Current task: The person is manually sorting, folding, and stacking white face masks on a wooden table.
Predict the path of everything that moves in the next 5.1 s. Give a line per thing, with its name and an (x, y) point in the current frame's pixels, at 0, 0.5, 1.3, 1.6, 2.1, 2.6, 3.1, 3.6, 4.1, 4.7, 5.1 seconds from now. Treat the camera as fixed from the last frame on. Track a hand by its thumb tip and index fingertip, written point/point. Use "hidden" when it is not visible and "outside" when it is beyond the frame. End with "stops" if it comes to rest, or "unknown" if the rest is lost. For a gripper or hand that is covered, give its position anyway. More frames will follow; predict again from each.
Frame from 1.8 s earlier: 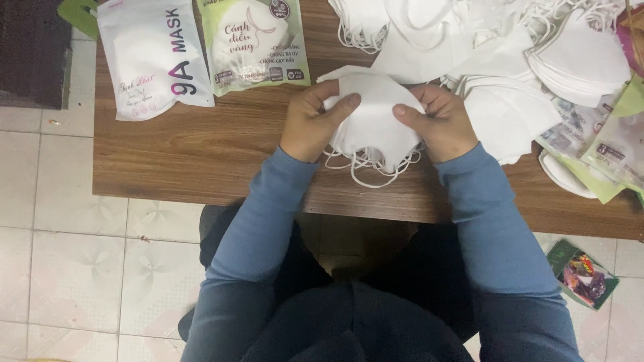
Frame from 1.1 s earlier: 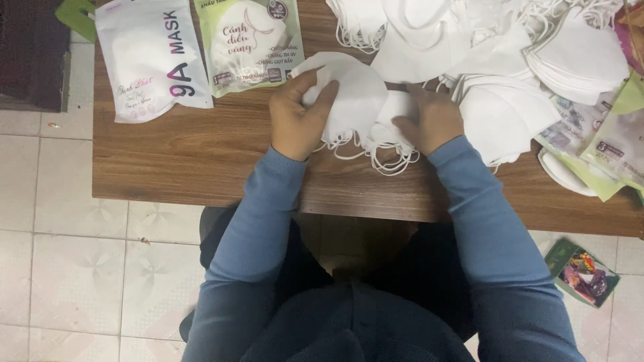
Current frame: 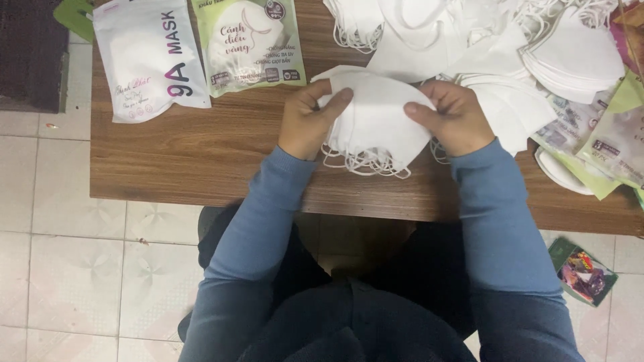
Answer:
stack of white face masks: (370, 116) (371, 119) (361, 103) (360, 103) (382, 113) (391, 118) (390, 118) (379, 119) (317, 70) (350, 116) (350, 122)
white face mask: hidden hidden hidden (410, 128) (450, 89) (399, 118) hidden hidden hidden hidden hidden
left hand: (346, 92)/(346, 87) (366, 101)/(357, 93) (330, 82)/(331, 78) (329, 81)/(329, 78) (369, 98)/(364, 93) (365, 87)/(372, 87) (372, 95)/(363, 59) (366, 117)/(374, 93) (283, 71)/(292, 42) (344, 106)/(347, 91) (327, 62)/(337, 83)
right hand: (407, 105)/(410, 102) (394, 108)/(399, 106) (404, 115)/(413, 90) (417, 110)/(419, 92) (471, 97)/(481, 73) (412, 111)/(421, 105) (403, 105)/(426, 66) (408, 90)/(398, 83) (372, 149)/(361, 123) (370, 156)/(362, 97) (357, 142)/(364, 115)

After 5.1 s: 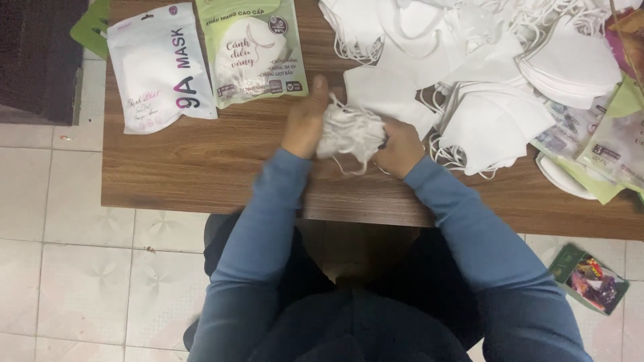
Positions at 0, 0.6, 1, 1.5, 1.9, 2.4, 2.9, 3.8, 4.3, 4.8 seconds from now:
stack of white face masks: (350, 131) (356, 135) (372, 155) (362, 130) stops
left hand: (326, 75)/(337, 94) (357, 157)/(356, 101) (368, 113)/(366, 112) (338, 91)/(352, 104) (339, 90)/(355, 106) (337, 91)/(352, 101) (340, 91)/(354, 104) stops
right hand: (359, 150)/(365, 124) (371, 147)/(373, 127) (378, 131)/(379, 118) (401, 117)/(404, 78) (404, 111)/(399, 103) (397, 117)/(406, 79) (393, 124)/(395, 102) (382, 131)/(388, 101) (392, 125)/(392, 107) (385, 123)/(399, 77)

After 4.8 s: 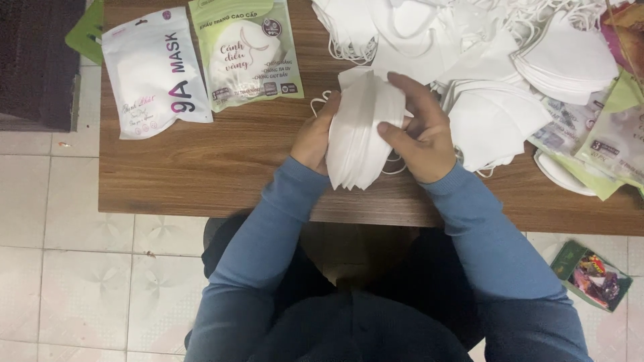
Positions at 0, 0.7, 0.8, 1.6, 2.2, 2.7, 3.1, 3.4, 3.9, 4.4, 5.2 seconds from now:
stack of white face masks: (362, 131) (363, 129) (362, 129) (365, 130) (364, 130) (366, 130) (373, 81) (367, 45) (243, 61) (176, 45) (183, 42)
green mask pouch: (615, 137) (615, 137) (615, 137) (615, 137) (615, 137) (615, 137) (615, 137) (615, 137) (615, 137) (626, 98) (419, 125)
white face mask: hidden hidden hidden hidden hidden hidden (364, 128) (341, 125) stops
left hand: (336, 92)/(352, 105) (337, 93)/(353, 107) (335, 94)/(350, 108) (333, 96)/(352, 108) (336, 94)/(349, 107) (335, 97)/(345, 111) (333, 104)/(312, 80) (299, 113)/(296, 100) (251, 91)/(238, 75) (176, 78)/(185, 57) (182, 71)/(187, 52)
right hand: (380, 122)/(393, 76) (375, 123)/(387, 82) (380, 123)/(382, 91) (379, 129)/(396, 73) (382, 120)/(383, 91) (381, 131)/(399, 71) (396, 103)/(400, 56) (393, 54)/(411, 16) (409, 51)/(421, 13) (593, 141)/(602, 115) (417, 78)/(443, 28)

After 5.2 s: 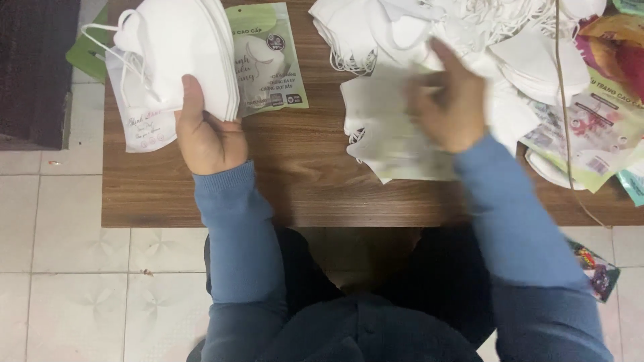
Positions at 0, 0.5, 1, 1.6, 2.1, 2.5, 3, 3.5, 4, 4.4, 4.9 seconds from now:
stack of white face masks: (186, 58) (396, 107) (466, 101) (477, 98) (397, 153) (407, 149) (399, 189) (392, 186) (385, 200) (410, 173) (394, 168)
green mask pouch: (418, 131) (352, 166) (347, 162) (333, 160) (342, 162) (343, 150) (361, 133) (344, 150) (353, 157) (334, 144) (340, 136)
left hand: (186, 86)/(190, 68) (381, 119)/(375, 119) (398, 177)/(392, 129) (374, 163)/(370, 131) (366, 136)/(361, 120) (377, 126)/(367, 121) (357, 110)/(359, 105) (377, 135)/(377, 144) (347, 123)/(361, 114) (358, 126)/(368, 110) (379, 131)/(378, 112)
right hand: (412, 87)/(434, 39) (404, 110)/(407, 88) (464, 97)/(486, 78) (475, 97)/(495, 76) (412, 152)/(402, 124) (417, 148)/(407, 128) (405, 189)/(387, 162) (401, 184)/(378, 138) (392, 193)/(373, 167) (421, 168)/(407, 148) (387, 151)/(389, 139)

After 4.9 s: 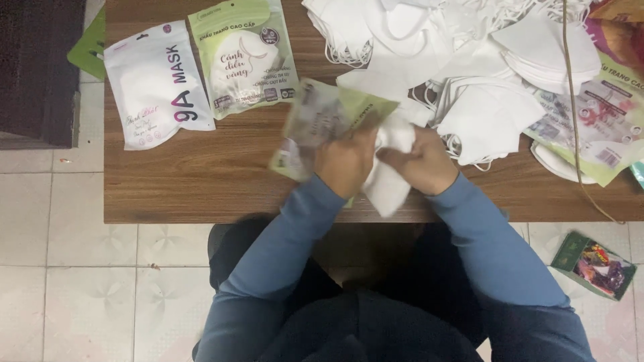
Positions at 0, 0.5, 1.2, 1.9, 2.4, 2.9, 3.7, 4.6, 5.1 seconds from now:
stack of white face masks: (388, 166) (344, 138) (373, 149) hidden hidden hidden hidden hidden hidden
green mask pouch: (330, 136) (354, 125) (390, 146) (227, 63) (216, 67) stops
white face mask: (388, 143) (388, 143) (388, 143) (388, 143) (377, 147) (263, 95) (338, 106) (266, 108) (278, 112)
white face mask: hidden hidden hidden hidden hidden (365, 99) hidden (370, 96) (368, 119)
left hand: (372, 129)/(371, 110) (411, 170)/(421, 153) (351, 147)/(352, 138) (275, 100)/(263, 61) (362, 121)/(364, 102) (257, 90)/(255, 77) (373, 138)/(376, 117) (263, 81)/(268, 66) (268, 81)/(274, 67)
right hand: (381, 150)/(384, 137) (378, 145)/(375, 138) (406, 114)/(399, 108) (399, 125)/(414, 94) (397, 131)/(400, 124) (380, 109)/(381, 99) (378, 112)/(376, 107) (373, 105)/(392, 63) (363, 113)/(369, 83)

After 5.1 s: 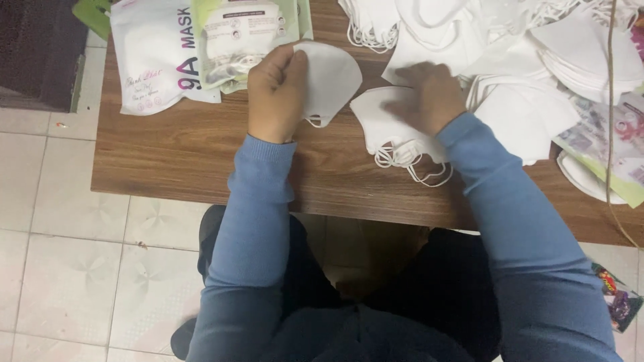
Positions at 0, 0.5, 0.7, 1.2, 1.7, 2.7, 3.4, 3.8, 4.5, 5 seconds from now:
white face mask: (324, 80) (325, 76) (341, 82) (370, 101) (339, 82) (323, 72) (323, 73) (359, 95) (321, 66) (325, 75)
white face mask: (392, 116) (408, 103) (411, 79) (380, 101) hidden hidden hidden hidden hidden hidden
white face mask: hidden hidden hidden hidden (392, 118) (398, 109) (398, 106) (373, 95) hidden hidden
left hand: (299, 58)/(307, 43) (302, 57)/(311, 44) (320, 64)/(327, 54) (344, 78)/(351, 70) (320, 64)/(328, 49) (304, 55)/(308, 37) (306, 57)/(312, 39) (329, 68)/(337, 58) (314, 61)/(313, 38) (308, 60)/(310, 38)
right hand: (389, 108)/(399, 77) (421, 74)/(427, 70) (437, 61)/(441, 48) (405, 85)/(406, 76) (395, 93)/(399, 76) (422, 81)/(422, 73) (416, 80)/(417, 76) (404, 74)/(407, 69) (403, 84)/(403, 71) (408, 87)/(414, 73)

